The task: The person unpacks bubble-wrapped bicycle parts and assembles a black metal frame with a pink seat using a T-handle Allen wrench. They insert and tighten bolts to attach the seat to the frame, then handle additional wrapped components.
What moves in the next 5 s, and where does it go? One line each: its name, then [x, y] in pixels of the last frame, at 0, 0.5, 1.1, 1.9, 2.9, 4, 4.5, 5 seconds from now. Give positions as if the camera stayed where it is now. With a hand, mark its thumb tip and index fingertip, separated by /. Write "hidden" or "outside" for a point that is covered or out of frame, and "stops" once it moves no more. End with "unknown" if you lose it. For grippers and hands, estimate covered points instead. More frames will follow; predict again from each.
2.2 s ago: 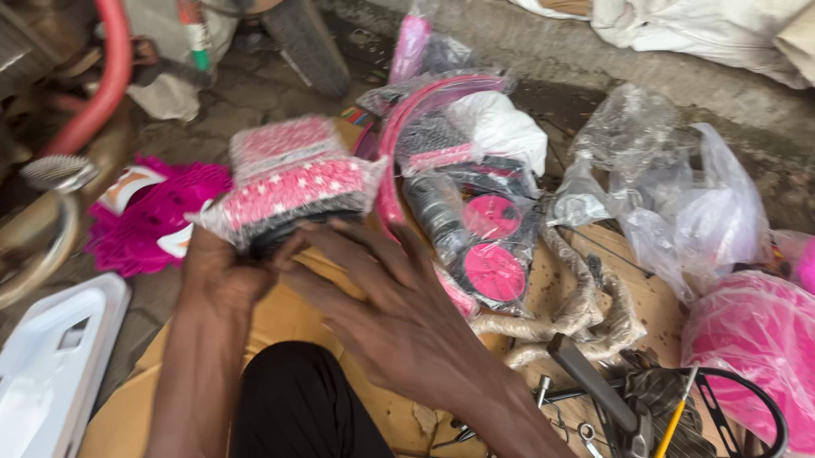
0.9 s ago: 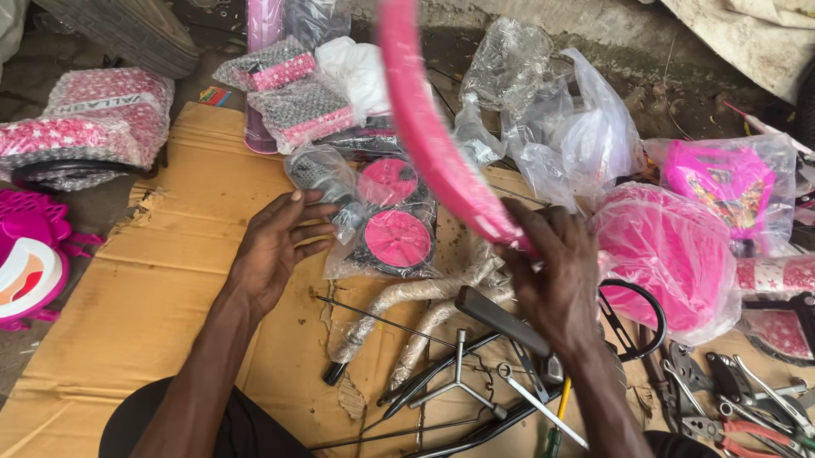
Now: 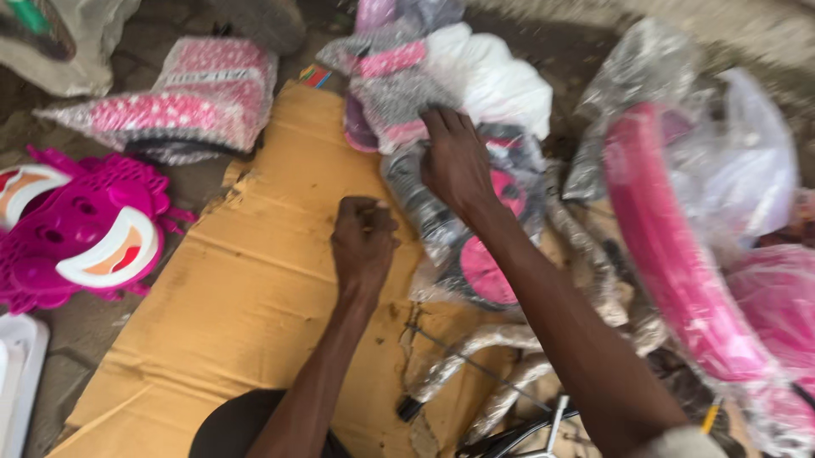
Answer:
bubble-wrapped gray and pink seat pad: [392, 89] [394, 107] [484, 295] [515, 285] [485, 287] [414, 264] [531, 322] [590, 209]
black metal carrier frame: [535, 435] [535, 435] [535, 435] [691, 419] hidden [599, 306] [598, 338] [596, 372]
left hand: [383, 202]/[379, 204] [378, 188]/[375, 193] [365, 206]/[376, 220] [488, 303]/[462, 234] [461, 294]/[450, 267] [368, 263]/[385, 250] [477, 384]/[462, 254] [652, 259]/[546, 45]
right hand: [433, 147]/[429, 112] [424, 134]/[421, 100] [513, 404]/[506, 349] [778, 404]/[786, 409] unknown

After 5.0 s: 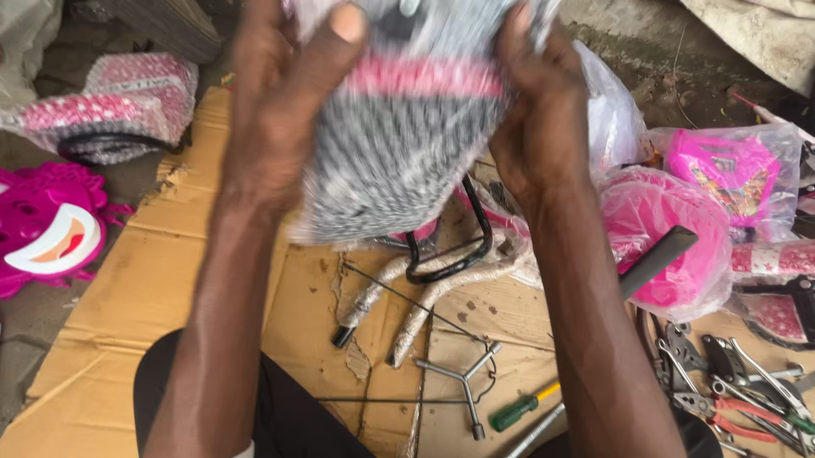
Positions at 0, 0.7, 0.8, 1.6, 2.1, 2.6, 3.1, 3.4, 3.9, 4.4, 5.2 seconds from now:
bubble-wrapped gray and pink seat pad: [401, 102] [426, 132] [425, 135] [455, 138] [452, 140] [444, 144] [447, 145] [447, 138] [446, 137] [441, 142] [350, 78]
black metal carrier frame: [452, 242] [452, 242] [452, 242] [452, 242] [452, 242] [452, 242] [452, 242] [452, 242] [452, 242] [452, 242] [451, 199]
left hand: [352, 70]/outside [392, 110]/[386, 91] [393, 109]/[387, 96] [421, 107]/[413, 129] [418, 110]/[418, 143] [419, 112]/[410, 109] [418, 112]/[405, 103] [414, 110]/[389, 115] [414, 112]/[390, 121] [410, 113]/[384, 116] [239, 22]/[225, 11]
right hand: [502, 48]/[505, 14] [469, 141]/[477, 130] [473, 141]/[479, 136] [501, 141]/[508, 137] [492, 148]/[485, 133] [495, 144]/[490, 129] [506, 119]/[506, 114] [449, 148]/[453, 137] [433, 158]/[445, 138] [460, 140]/[464, 135] [471, 234]/[462, 217]

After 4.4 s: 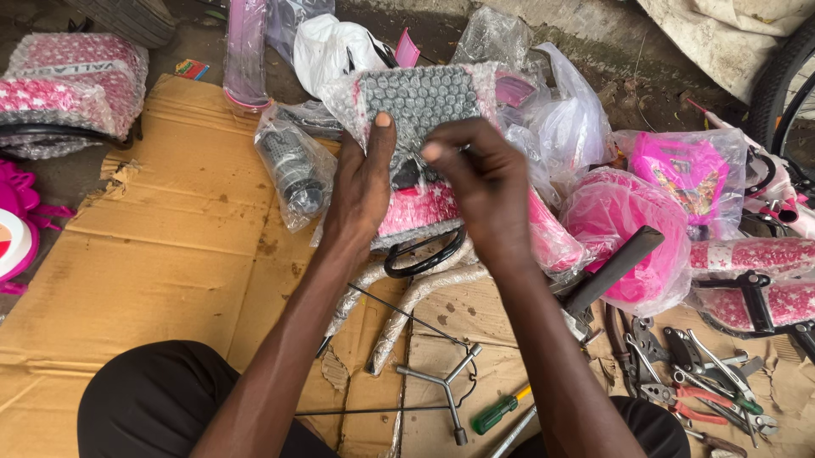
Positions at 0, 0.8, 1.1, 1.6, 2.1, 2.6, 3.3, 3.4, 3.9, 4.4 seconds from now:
bubble-wrapped gray and pink seat pad: [414, 146] [314, 77] [298, 49] [438, 24] [434, 45] [465, 69] outside [341, 8] [463, 49] [457, 40]
black metal carrier frame: [424, 254] [427, 211] [576, 138] [462, 77] [457, 95] [483, 128] [495, 108] [478, 99] [491, 66] [475, 57]
left hand: [381, 117]/[352, 118] [179, 12]/outside outside outside outside/[298, 5] [374, 57]/[318, 43] outside outside outside outside
right hand: [436, 148]/[440, 143] [447, 247]/[438, 229] [688, 23]/[672, 28] outside outside [557, 14]/[578, 32] outside outside outside/[595, 8] outside

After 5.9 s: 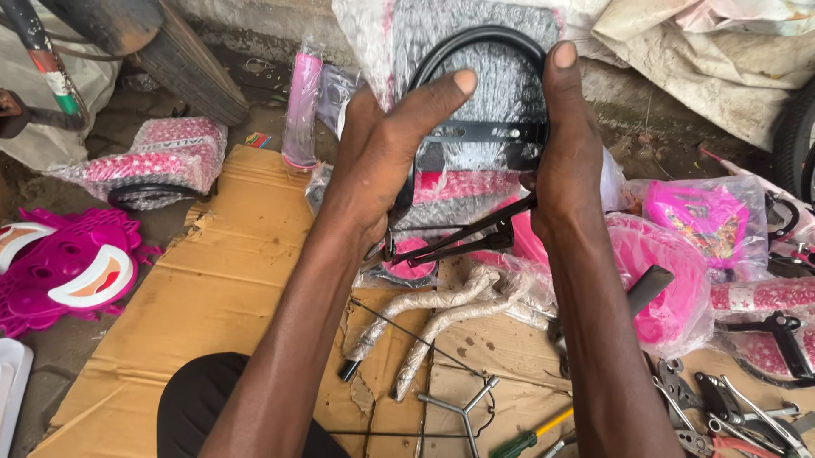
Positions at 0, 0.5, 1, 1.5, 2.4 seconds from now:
bubble-wrapped gray and pink seat pad: [474, 121] [463, 119] [459, 119] [463, 121] [500, 130]
black metal carrier frame: [471, 142] [460, 140] [457, 140] [461, 140] [501, 145]
left hand: [465, 96]/[438, 90] [450, 88]/[457, 91] [395, 22]/[405, 56] [446, 77]/[439, 52] [494, 167]/[450, 106]
right hand: [574, 56]/[529, 55] [550, 90]/[566, 48] [528, 87]/[533, 30] [544, 81]/[560, 29] [607, 84]/[586, 75]

